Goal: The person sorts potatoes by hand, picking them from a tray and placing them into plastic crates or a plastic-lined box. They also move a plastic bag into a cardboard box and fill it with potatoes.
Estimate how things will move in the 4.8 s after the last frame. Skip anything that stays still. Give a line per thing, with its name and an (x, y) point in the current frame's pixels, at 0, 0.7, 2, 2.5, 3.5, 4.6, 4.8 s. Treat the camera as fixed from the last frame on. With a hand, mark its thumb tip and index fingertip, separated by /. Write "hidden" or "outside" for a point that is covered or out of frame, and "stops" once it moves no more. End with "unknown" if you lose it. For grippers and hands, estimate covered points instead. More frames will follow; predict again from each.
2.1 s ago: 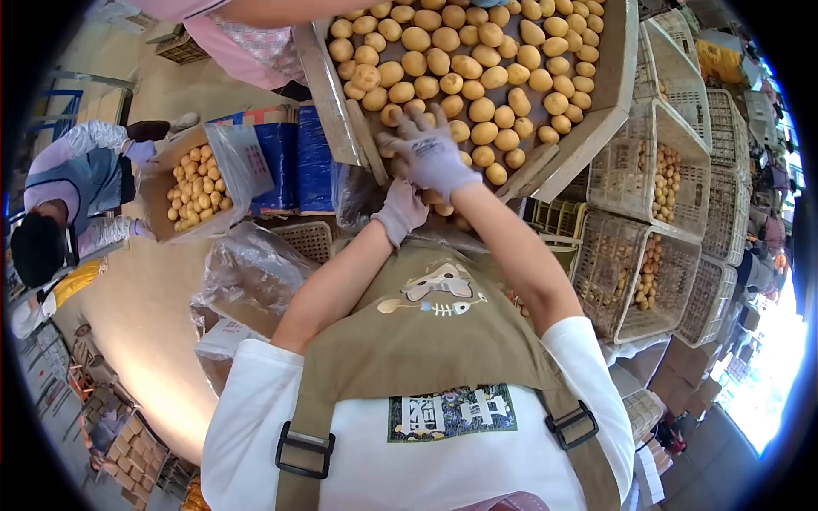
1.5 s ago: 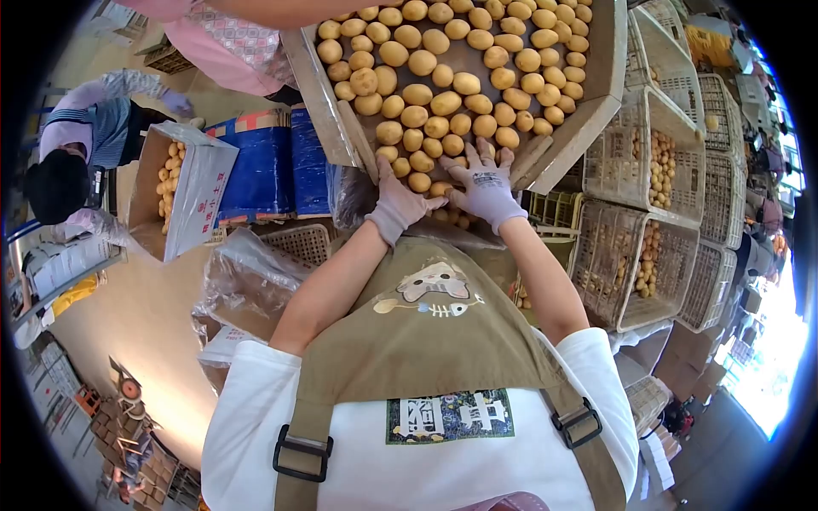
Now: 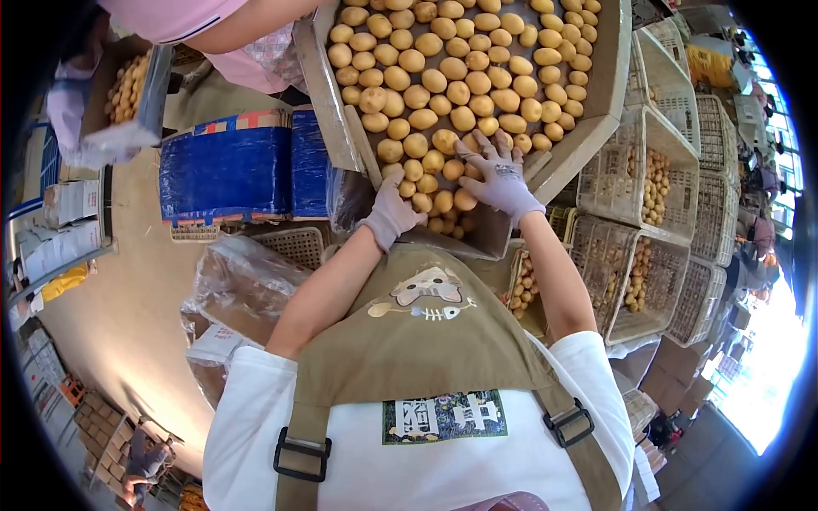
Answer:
left hand: (399, 164)/(417, 169) (385, 159)/(410, 169) (384, 161)/(414, 168) (409, 174)/(414, 174) (381, 157)/(416, 168) (386, 154)/(428, 159) (388, 161)/(413, 170)
right hand: (464, 177)/(460, 143) (474, 140)/(470, 110) (539, 260)/(551, 238) (446, 175)/(452, 145) (469, 73)/(469, 50) (540, 156)/(557, 128) (461, 176)/(464, 151)

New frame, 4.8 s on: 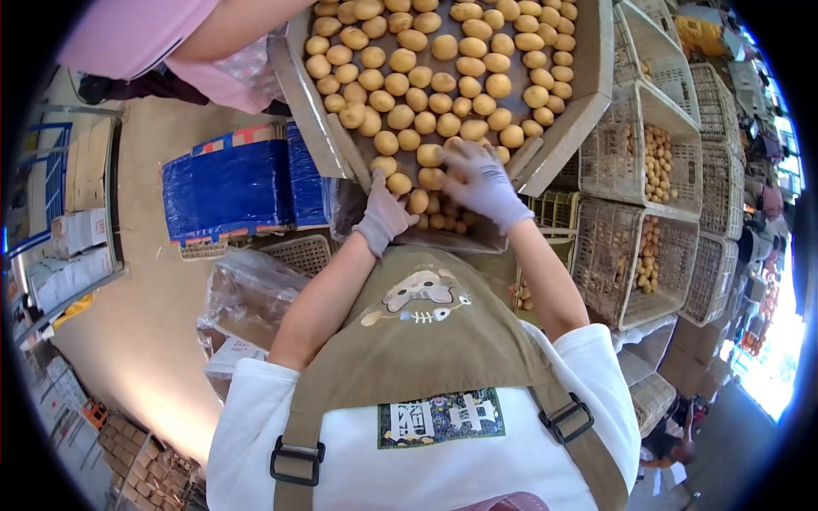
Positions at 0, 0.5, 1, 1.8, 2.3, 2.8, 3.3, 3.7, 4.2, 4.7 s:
left hand: (377, 164)/(405, 170) (397, 177)/(407, 172) (373, 165)/(402, 164) (370, 164)/(404, 165) (388, 166)/(411, 168) (371, 162)/(408, 164) (377, 163)/(416, 158) (376, 173)/(407, 160) (371, 166)/(413, 162) (377, 170)/(416, 159)
right hand: (449, 172)/(450, 146) (409, 170)/(398, 153) (448, 157)/(443, 136) (419, 165)/(410, 135) (408, 161)/(395, 138) (445, 144)/(447, 118) (437, 196)/(431, 164) (404, 177)/(400, 172) (435, 110)/(448, 88) (448, 100)/(449, 75)

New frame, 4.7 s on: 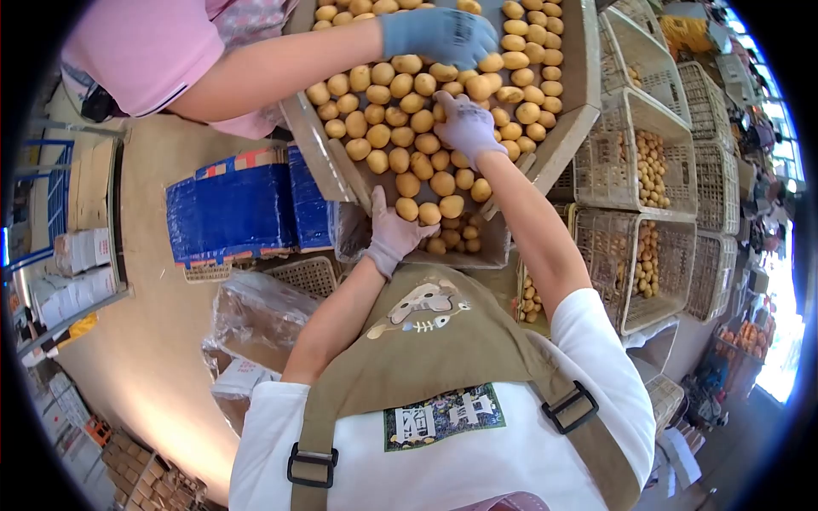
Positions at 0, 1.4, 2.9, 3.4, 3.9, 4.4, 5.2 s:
yellow potato: (441, 112) (472, 71) hidden hidden hidden hidden hidden
small yellow potato: hidden hidden hidden hidden (395, 131) (553, 258) hidden
right hand: (444, 122)/(443, 97) (439, 90)/(449, 67) (448, 183)/(452, 156) (437, 207)/(432, 174) (404, 156)/(395, 135) (545, 266)/(551, 249) (450, 191)/(443, 187)

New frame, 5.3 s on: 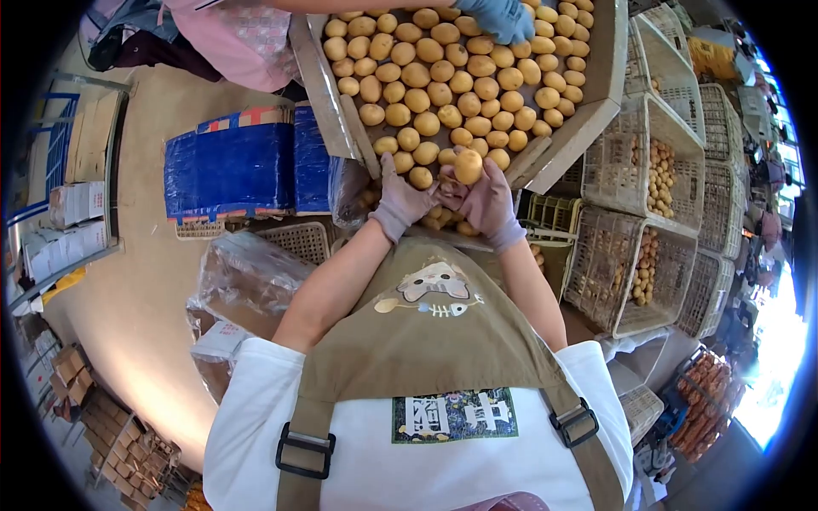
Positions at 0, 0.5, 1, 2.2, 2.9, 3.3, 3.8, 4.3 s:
oval yellow potato: (468, 166) (481, 152) (549, 129) hidden hidden hidden hidden hidden
left hand: (381, 152)/(429, 155) (384, 149)/(430, 152) (386, 148)/(430, 152) (399, 149)/(416, 151) (396, 150)/(425, 150) (393, 152)/(419, 159) (385, 146)/(415, 157) (379, 147)/(421, 150)
right hand: (484, 159)/(456, 154) (498, 152)/(485, 130) (570, 132)/(546, 104) (460, 167)/(461, 140) (440, 144)/(447, 112) (417, 150)/(411, 128) (464, 131)/(469, 107) (433, 166)/(429, 126)

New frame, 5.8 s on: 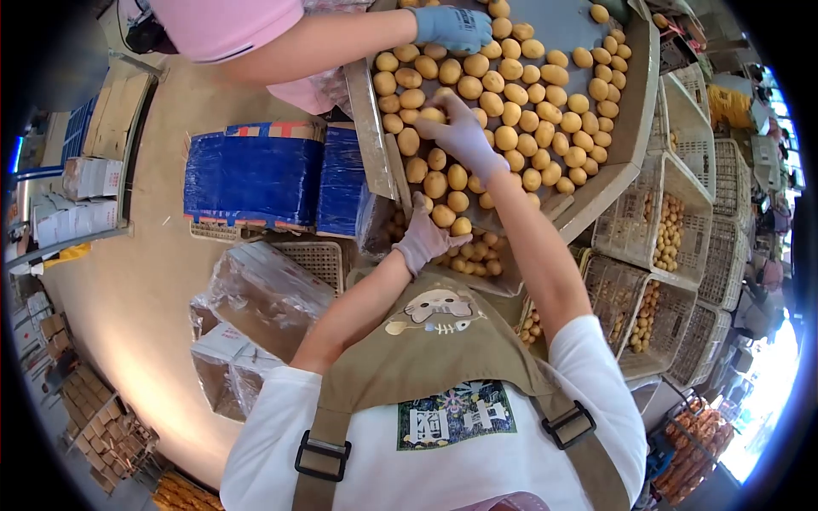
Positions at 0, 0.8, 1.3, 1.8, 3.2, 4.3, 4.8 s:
large round yellow potato: hidden (432, 103) (432, 103) (432, 103) (432, 103) (510, 147) (545, 199)
left hand: (418, 189)/(448, 196) (423, 189)/(458, 192) (427, 195)/(465, 203) (428, 197)/(441, 201) (412, 190)/(447, 200) (417, 186)/(458, 195) (420, 187)/(458, 195)
right hand: (432, 118)/(432, 101) (642, 255)/(641, 245) (548, 151)/(564, 131) (485, 215)/(485, 191) (422, 138)/(416, 120) (493, 155)/(514, 134) (544, 205)/(552, 188)

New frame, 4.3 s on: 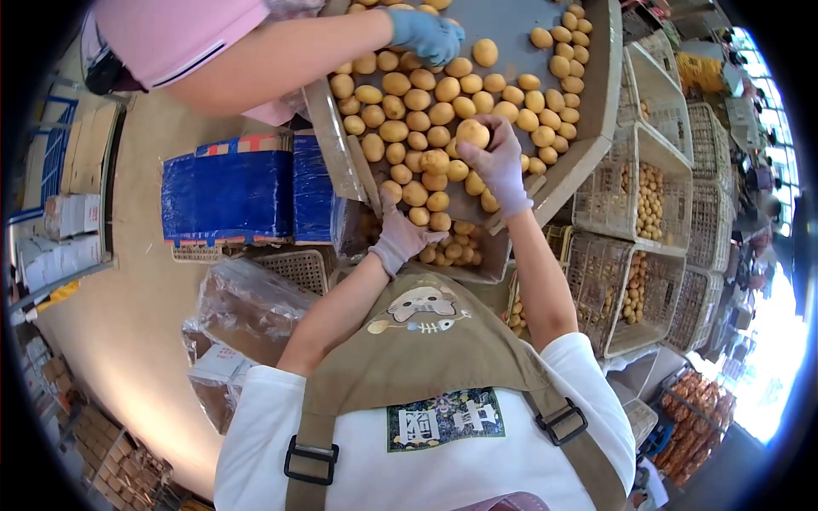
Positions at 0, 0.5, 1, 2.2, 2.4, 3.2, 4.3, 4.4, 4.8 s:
large round yellow potato: (473, 134) (514, 183) (516, 198) (507, 198) (523, 232) hidden hidden hidden hidden
large golden potato: hidden hidden hidden hidden hidden (479, 186) (505, 206) (507, 205) (484, 154)
right hand: (453, 144)/(474, 121) (511, 189)/(519, 170) (526, 201)/(513, 183) (490, 205)/(511, 182) (507, 241)/(531, 216) (479, 208)/(484, 189) (504, 196)/(498, 181) (513, 192)/(502, 180) (499, 173)/(509, 152)

